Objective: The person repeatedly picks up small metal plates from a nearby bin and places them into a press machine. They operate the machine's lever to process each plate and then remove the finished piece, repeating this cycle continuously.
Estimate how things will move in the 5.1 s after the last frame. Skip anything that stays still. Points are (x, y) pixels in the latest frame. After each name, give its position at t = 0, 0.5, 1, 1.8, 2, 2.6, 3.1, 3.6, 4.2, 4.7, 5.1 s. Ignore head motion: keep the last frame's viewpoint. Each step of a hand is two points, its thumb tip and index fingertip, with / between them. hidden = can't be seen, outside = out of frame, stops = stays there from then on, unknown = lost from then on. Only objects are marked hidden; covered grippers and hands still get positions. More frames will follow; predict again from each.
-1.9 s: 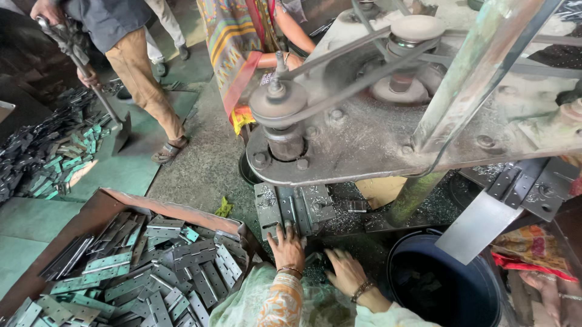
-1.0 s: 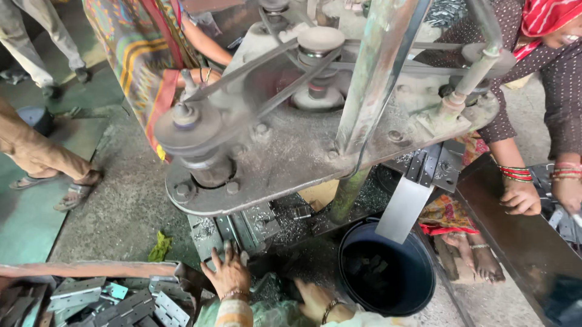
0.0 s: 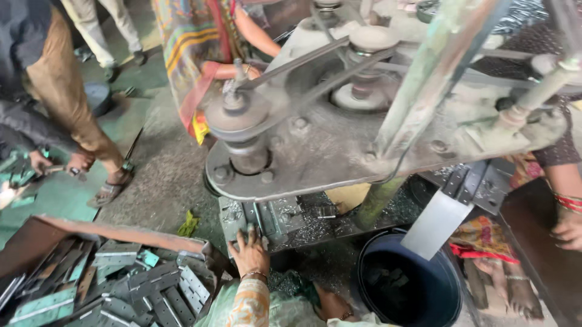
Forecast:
steel hinge plate: (259, 221) (259, 214) (258, 212) (252, 208) (251, 203) (248, 197) stops
steel hinge plate: hidden hidden hidden hidden hidden hidden outside outside outside (150, 294) (262, 231)
machine lever with dark green grip: (305, 289) (294, 282) (299, 280) (297, 286) (299, 290) (304, 269) (312, 269) (309, 263) (309, 273) (306, 266) (298, 274)
left hand: (264, 236)/(258, 230) (260, 234)/(256, 222) (260, 233)/(257, 218) (257, 224)/(253, 216) (259, 218)/(253, 212) (205, 267)/(193, 257) outside outside outside (162, 304)/(139, 304) (253, 246)/(242, 237)
right hand: (315, 305)/(314, 276) (309, 301)/(310, 275) (312, 298)/(313, 272) (308, 302)/(311, 273) (306, 305)/(309, 277) (309, 286)/(310, 260) (310, 280)/(309, 251) (308, 281)/(309, 252) (307, 280)/(309, 250) (307, 282)/(307, 252) (305, 287)/(307, 263)

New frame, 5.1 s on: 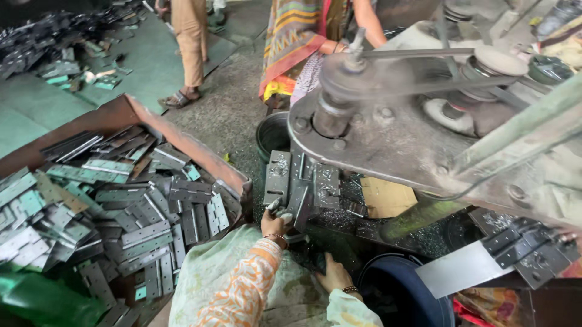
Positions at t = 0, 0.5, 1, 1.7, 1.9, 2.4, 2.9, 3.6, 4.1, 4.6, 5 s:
steel hinge plate: (298, 205) (303, 198) (304, 187) (301, 184) (305, 181) (301, 176) (300, 178) (305, 180) (302, 177) (306, 174) (303, 170)
left hand: (285, 215)/(278, 203) (296, 226)/(297, 206) (299, 213)/(295, 201) (303, 216)/(299, 204) (303, 212)/(298, 201) (301, 206)/(296, 199) (307, 207)/(301, 204) (302, 205)/(296, 196) (298, 202)/(297, 193) (297, 201)/(297, 189) (297, 191)/(296, 181)
right hand: (317, 273)/(327, 253) (315, 274)/(327, 253) (317, 286)/(329, 263) (312, 281)/(325, 260) (313, 279)/(326, 259) (312, 281)/(323, 260) (316, 270)/(327, 249) (316, 277)/(327, 257) (315, 281)/(326, 259) (310, 278)/(323, 254) (317, 277)/(326, 258)

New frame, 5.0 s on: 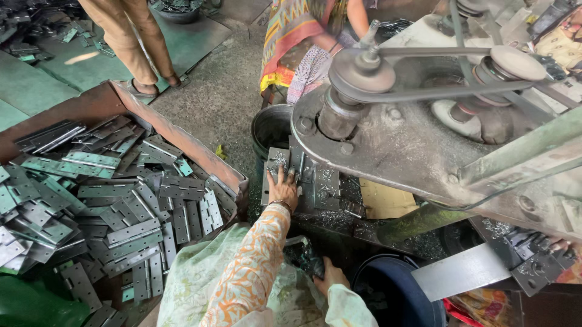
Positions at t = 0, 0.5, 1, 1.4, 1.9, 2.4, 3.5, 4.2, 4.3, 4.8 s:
steel hinge plate: (302, 170) (306, 168) (299, 197) (300, 195) (331, 203) (301, 200) (304, 187) (306, 173) (304, 173) (308, 169)
machine lever with dark green grip: (311, 263) (311, 267) (315, 270) (317, 269) (318, 271) (318, 271) (311, 281) (312, 268) (310, 270) (311, 276)
left hand: (296, 192)/(294, 180) (298, 186)/(298, 174) (292, 228)/(293, 214) (298, 223)/(301, 210) (298, 202)/(300, 191) (296, 230)/(295, 213) (299, 209)/(294, 200) (296, 205)/(296, 192) (296, 204)/(296, 191) (300, 192)/(297, 180)
right hand: (315, 280)/(325, 260) (310, 280)/(323, 256) (315, 281)/(325, 261) (315, 270)/(326, 253) (345, 218)/(350, 210) (310, 245)/(313, 224) (310, 290)/(322, 266) stops

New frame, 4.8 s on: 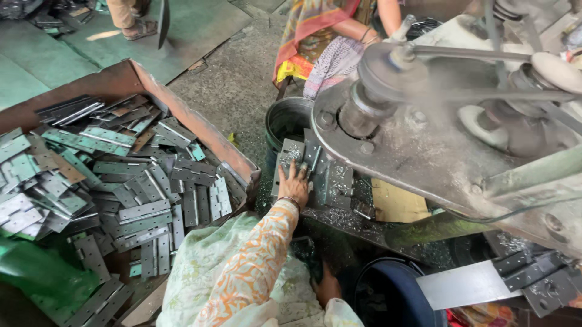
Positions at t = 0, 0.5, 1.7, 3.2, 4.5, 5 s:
steel hinge plate: (145, 214) (145, 214) (225, 190) (314, 173) (311, 168) (307, 169)
machine lever with dark green grip: (313, 264) (316, 256) (319, 250) (317, 262) (315, 259) (316, 255)
left hand: (306, 182)/(304, 171) (235, 202)/(230, 189) (214, 196)/(207, 179) (310, 205)/(311, 194) (315, 197)/(311, 194) (306, 197)/(300, 188)
right hand: (309, 276)/(323, 255) (324, 266)/(333, 248) (320, 266)/(331, 249) (314, 275)/(327, 253) (313, 270)/(326, 249) (316, 274)/(327, 253)

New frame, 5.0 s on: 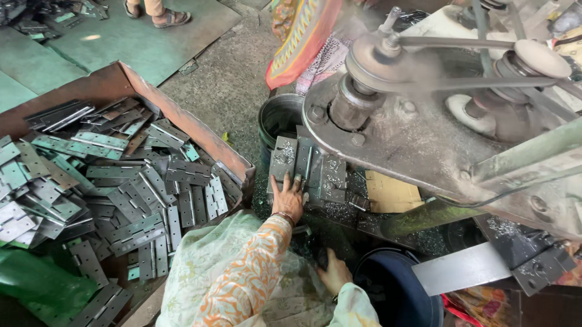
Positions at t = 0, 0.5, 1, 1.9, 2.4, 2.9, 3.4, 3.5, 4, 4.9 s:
steel hinge plate: (308, 166) (312, 162) (312, 162) (316, 158) (314, 155) (314, 155) (316, 154) (312, 158) (307, 189) (322, 196)
left hand: (307, 195)/(301, 185) (260, 228)/(290, 226) (123, 225)/(144, 204) (309, 188)/(310, 175) (312, 173)/(308, 163) (311, 173)/(308, 163) (309, 173)/(308, 163) (307, 178)/(305, 169) (297, 210)/(296, 199) (289, 190)/(289, 172)
right hand: (318, 271)/(329, 251) (315, 267)/(326, 249) (319, 264)/(328, 244) (317, 269)/(329, 248) (319, 270)/(331, 250) (322, 268)/(334, 247) (318, 270)/(331, 246) (320, 268)/(331, 246) (319, 266)/(329, 246) (339, 210)/(343, 204)

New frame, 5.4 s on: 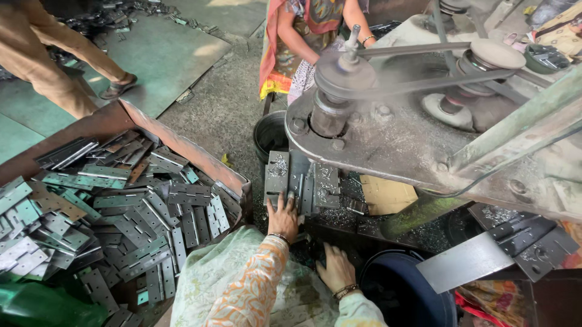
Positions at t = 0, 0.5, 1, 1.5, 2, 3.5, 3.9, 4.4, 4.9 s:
steel hinge plate: (301, 193) (302, 187) (301, 181) (303, 175) (304, 169) (304, 163) stops
steel hinge plate: hidden hidden hidden hidden hidden (158, 252) (169, 263) (243, 193) (304, 193)
machine lever with dark green grip: (316, 253) (316, 268) (315, 268) (318, 265) (321, 262) (337, 251) (329, 257) (325, 260) (323, 259)
left hand: (298, 217)/(295, 201) (295, 213)/(294, 202) (296, 205)/(295, 195) (300, 204)/(299, 191) (298, 199)/(297, 187) (158, 257)/(157, 239) (165, 261)/(146, 251) (250, 204)/(238, 194) (305, 223)/(306, 203)
right hand: (319, 265)/(325, 243) (319, 284)/(330, 259) (318, 282)/(328, 259) (323, 284)/(332, 258) (322, 279)/(332, 256) (333, 263)/(341, 240) (327, 271)/(335, 248) stops

